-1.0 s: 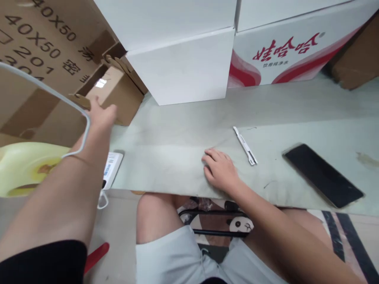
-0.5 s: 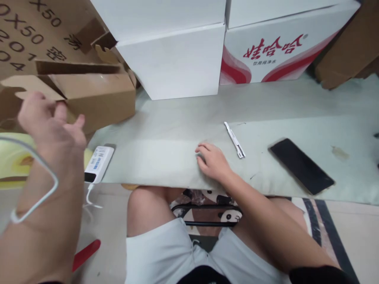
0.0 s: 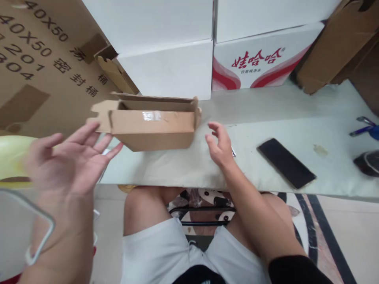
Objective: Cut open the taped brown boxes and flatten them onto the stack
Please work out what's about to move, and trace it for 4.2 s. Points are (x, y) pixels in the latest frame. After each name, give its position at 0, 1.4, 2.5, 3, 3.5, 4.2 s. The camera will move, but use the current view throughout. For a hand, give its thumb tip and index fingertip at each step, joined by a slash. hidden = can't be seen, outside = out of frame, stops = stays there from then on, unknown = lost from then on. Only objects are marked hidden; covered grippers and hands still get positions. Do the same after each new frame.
small brown taped cardboard box: (154, 124) (195, 142) (194, 141) (165, 119) (196, 137) (197, 139)
white utility knife: (233, 151) (233, 151) (233, 151) (233, 151) (233, 151) (224, 137)
left hand: (82, 130)/(107, 123) (155, 163)/(166, 155) (182, 159)/(173, 133) (148, 144)/(160, 142) (174, 154)/(171, 147) (188, 127)/(192, 119)
right hand: (206, 135)/(206, 126) (228, 139)/(220, 111) (226, 134)/(217, 126) (206, 151)/(191, 138) (215, 142)/(208, 150) (229, 148)/(228, 143)

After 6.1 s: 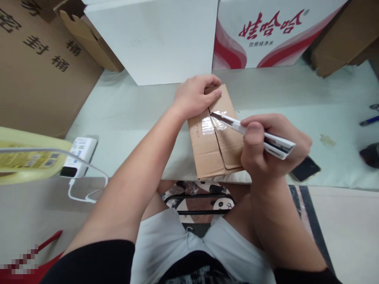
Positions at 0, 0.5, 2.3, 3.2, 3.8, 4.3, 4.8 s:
small brown taped cardboard box: (216, 134) (214, 135) (194, 152) (203, 138) (184, 135) (184, 137) (183, 139)
white utility knife: (253, 133) (246, 136) (243, 117) stops
left hand: (218, 96)/(221, 89) (218, 96)/(222, 90) (137, 182)/(148, 150) (178, 183)/(166, 159) (147, 161)/(129, 166) (147, 165)/(132, 177) (154, 180)/(141, 173)
right hand: (253, 122)/(237, 132) (243, 125)/(233, 138) (225, 122)/(221, 133) (232, 120)/(226, 116) (225, 134)/(209, 113) (210, 158)/(198, 153) (216, 133)/(209, 121)

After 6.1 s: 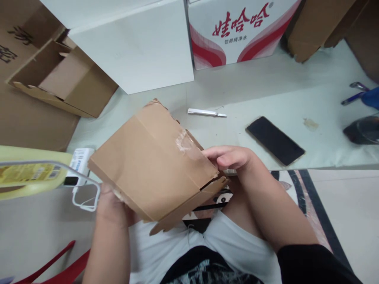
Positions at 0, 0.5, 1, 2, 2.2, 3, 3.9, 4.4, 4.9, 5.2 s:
small brown taped cardboard box: (157, 167) (167, 180) (173, 176) (171, 122) (169, 118) (175, 101) outside outside outside outside
right hand: (217, 163)/(188, 170) (216, 146)/(186, 142) (193, 151)/(191, 120) (199, 147)/(194, 137) (198, 150)/(195, 147) (193, 144)/(203, 149) (339, 79)/(329, 101) outside outside outside

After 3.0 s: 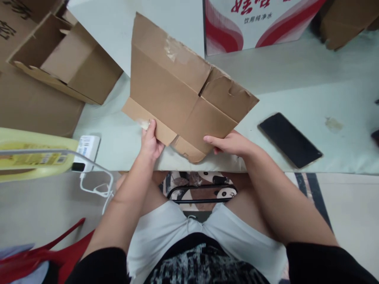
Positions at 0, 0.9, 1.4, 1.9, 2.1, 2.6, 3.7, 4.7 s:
small brown taped cardboard box: (184, 91) hidden hidden (332, 18) stops
brown cardboard box with crumpled tape: (68, 63) (68, 63) (68, 63) (68, 63) (68, 63) (68, 63) (118, 116) (156, 118)
left hand: (155, 119)/(154, 117) (169, 115)/(174, 119) (183, 124)/(177, 133) (182, 124)/(174, 132) (173, 119)/(165, 129) (116, 115)/(116, 131) (72, 116)/(78, 119) (117, 98)/(134, 99)
right hand: (201, 139)/(210, 145) outside/(371, 100) outside outside outside (131, 93)/(131, 89) (100, 126)/(115, 129) (173, 128)/(167, 123)

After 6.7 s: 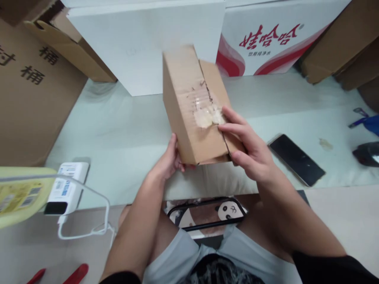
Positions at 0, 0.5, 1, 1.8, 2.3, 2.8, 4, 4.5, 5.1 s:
brown cardboard box with crumpled tape: (198, 110) (187, 133) (177, 142) (180, 142) (185, 145) hidden (185, 145) (187, 145) (193, 146)
white utility knife: (227, 126) (227, 126) (227, 126) (226, 120) (261, 168) (245, 174) (239, 179) (258, 199) (244, 130)
left hand: (180, 131)/(196, 146) (157, 143)/(149, 129) (164, 159)/(177, 149) (164, 160)/(178, 150) (183, 169)/(191, 154) unknown
right hand: (228, 158)/(218, 126) (211, 170)/(202, 148) (202, 177)/(190, 160) (229, 130)/(227, 128) (223, 161)/(229, 161) (212, 162)/(213, 166) (213, 165)/(210, 169) (223, 179)/(225, 191) (233, 147)/(230, 137)

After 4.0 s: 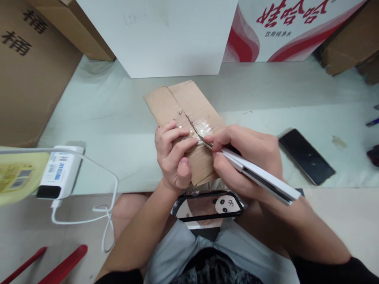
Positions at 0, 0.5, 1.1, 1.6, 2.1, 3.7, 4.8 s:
brown cardboard box with crumpled tape: (188, 130) (190, 131) (198, 132) (198, 132) (196, 130) (186, 109) (165, 110)
white utility knife: (252, 171) (281, 195) (256, 118) (238, 113) stops
left hand: (184, 160)/(199, 143) (183, 160)/(199, 143) (183, 158)/(198, 142) (184, 157)/(200, 141) (183, 158)/(184, 131) (171, 153)/(160, 123) (184, 145)/(169, 125)
right hand: (220, 154)/(216, 158) (232, 170)/(234, 184) (241, 137)/(238, 126) (229, 133)/(221, 120) (224, 133)/(219, 124) (229, 128)/(239, 99) (226, 125)/(234, 103)

